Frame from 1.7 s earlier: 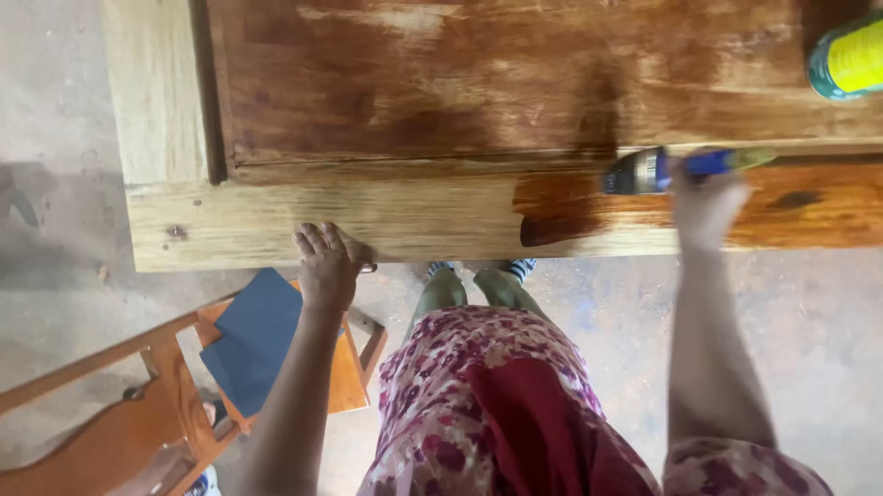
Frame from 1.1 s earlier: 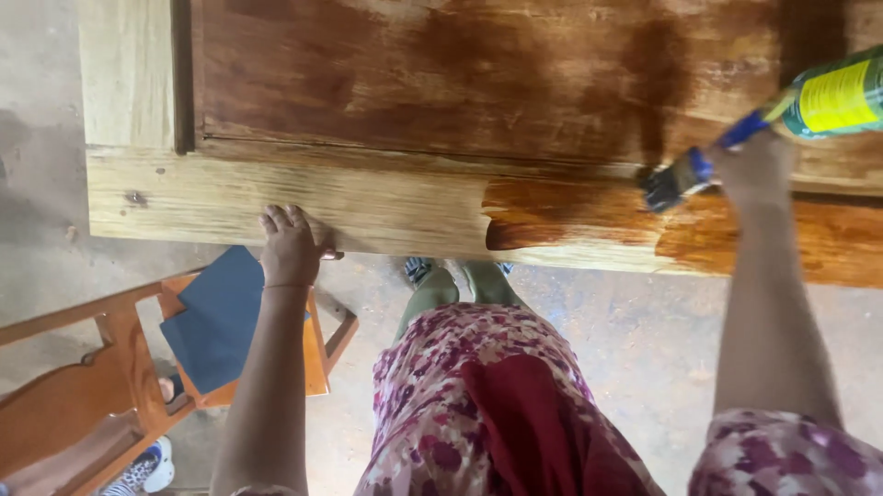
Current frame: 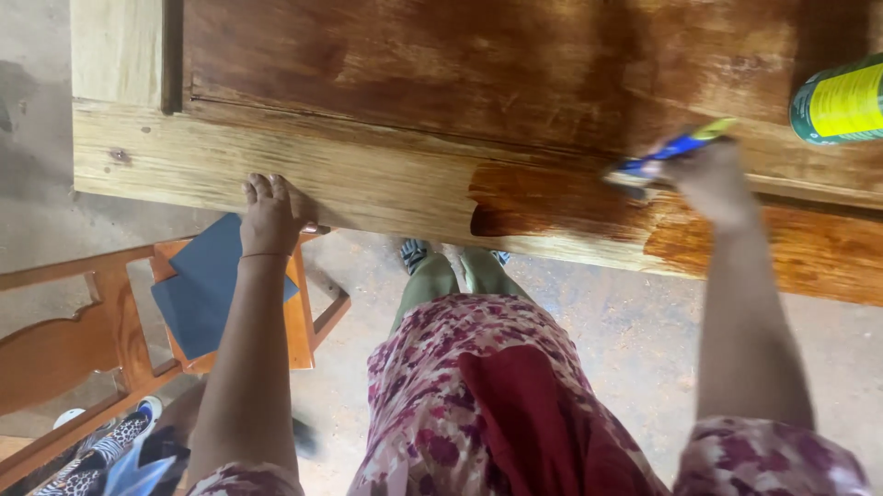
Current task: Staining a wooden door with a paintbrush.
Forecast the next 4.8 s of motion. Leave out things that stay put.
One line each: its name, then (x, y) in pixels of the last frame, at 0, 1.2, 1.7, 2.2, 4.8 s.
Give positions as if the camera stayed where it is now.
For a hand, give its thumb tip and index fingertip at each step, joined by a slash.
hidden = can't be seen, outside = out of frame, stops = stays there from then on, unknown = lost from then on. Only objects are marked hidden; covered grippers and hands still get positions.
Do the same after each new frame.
blue-handled paintbrush: (665, 154) (520, 113) (435, 128) (618, 54) (704, 36)
left hand: (310, 224)/(272, 175) (261, 298)/(199, 284) (261, 329)/(197, 316) (264, 341)/(208, 324) unknown
right hand: (660, 160)/(655, 150) (516, 114)/(526, 105) (433, 126)/(426, 127) (635, 50)/(620, 43) (708, 29)/(712, 29)

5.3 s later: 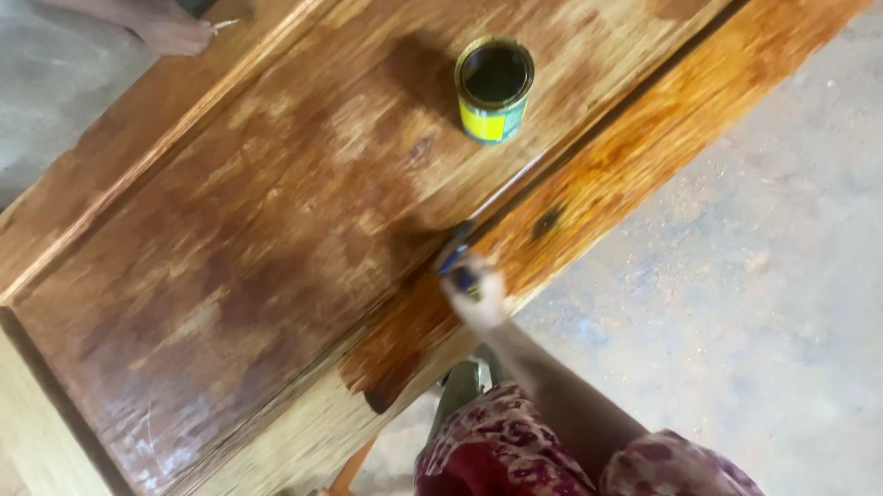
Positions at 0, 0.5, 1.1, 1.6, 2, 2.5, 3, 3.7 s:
blue-handled paintbrush: (459, 262) (419, 346) (672, 169) (527, 173) (397, 254) (657, 170) (624, 201) (628, 186)
right hand: (446, 277)/(453, 266) (410, 355)/(407, 353) (664, 170)/(671, 168) (520, 189)/(527, 179) (392, 253)/(390, 252) (658, 173)/(654, 170) (610, 205)/(614, 201) (622, 183)/(633, 174)

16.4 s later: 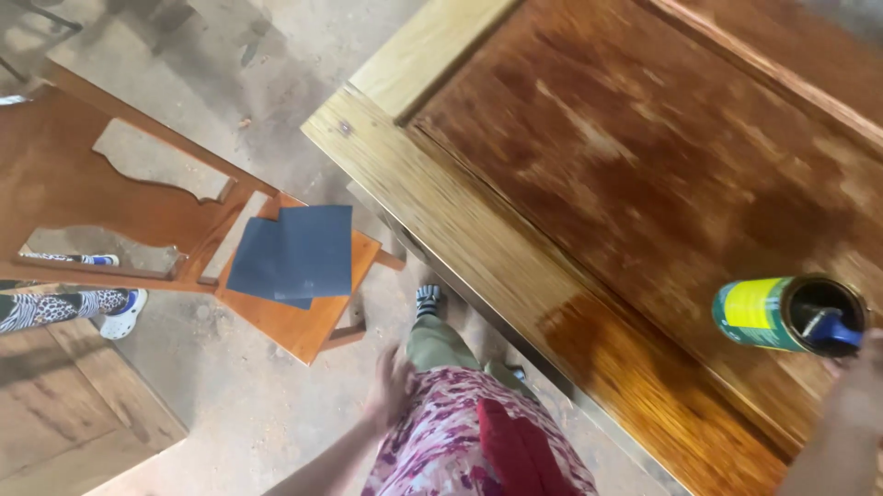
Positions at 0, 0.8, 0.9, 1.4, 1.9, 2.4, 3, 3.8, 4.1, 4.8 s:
blue-handled paintbrush: (832, 328) (766, 268) (756, 264) (706, 216) (725, 221) (761, 214) (752, 235) (773, 244) (763, 226) (775, 221)
green and yellow stain can: (784, 314) (699, 249) (682, 229) stops
left hand: (402, 361)/(399, 349) (483, 356)/(498, 314) (480, 355)/(492, 313) (470, 334)/(470, 285) (476, 330)/(475, 274) (468, 327)/(468, 269) (454, 314)/(459, 286) (337, 233)/(337, 231) (331, 251)/(342, 271) (303, 258)/(338, 265)
right hand: (876, 335)/(868, 331) (776, 260)/(779, 268) (758, 252)/(758, 266) (686, 205)/(702, 215) (718, 211)/(721, 225) (773, 206)/(772, 211) (786, 229)/(771, 237) (786, 230)/(793, 249) (768, 211)/(780, 228) (787, 206)/(799, 238)

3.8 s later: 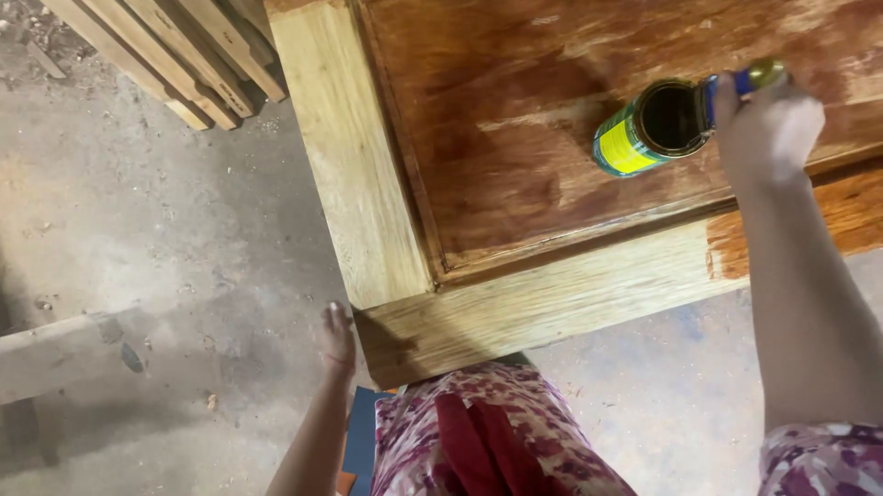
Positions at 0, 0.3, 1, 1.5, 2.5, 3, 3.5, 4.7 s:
blue-handled paintbrush: (728, 90) (707, 79) (718, 67) (712, 95) (664, 263) (699, 293) (503, 316) (633, 284)
left hand: (337, 307)/(340, 304) (343, 324)/(364, 337) (321, 345)/(357, 333) (313, 351)/(345, 335) (311, 335)/(331, 331) (303, 336)/(321, 337) (295, 342)/(321, 329) (290, 351)/(312, 345)
right hand: (733, 70)/(751, 82) (702, 62)/(724, 71) (719, 47)/(751, 68) (732, 78)/(727, 86) (688, 259)/(694, 262) (709, 284)/(722, 289) (496, 329)/(496, 326) (630, 283)/(640, 281)

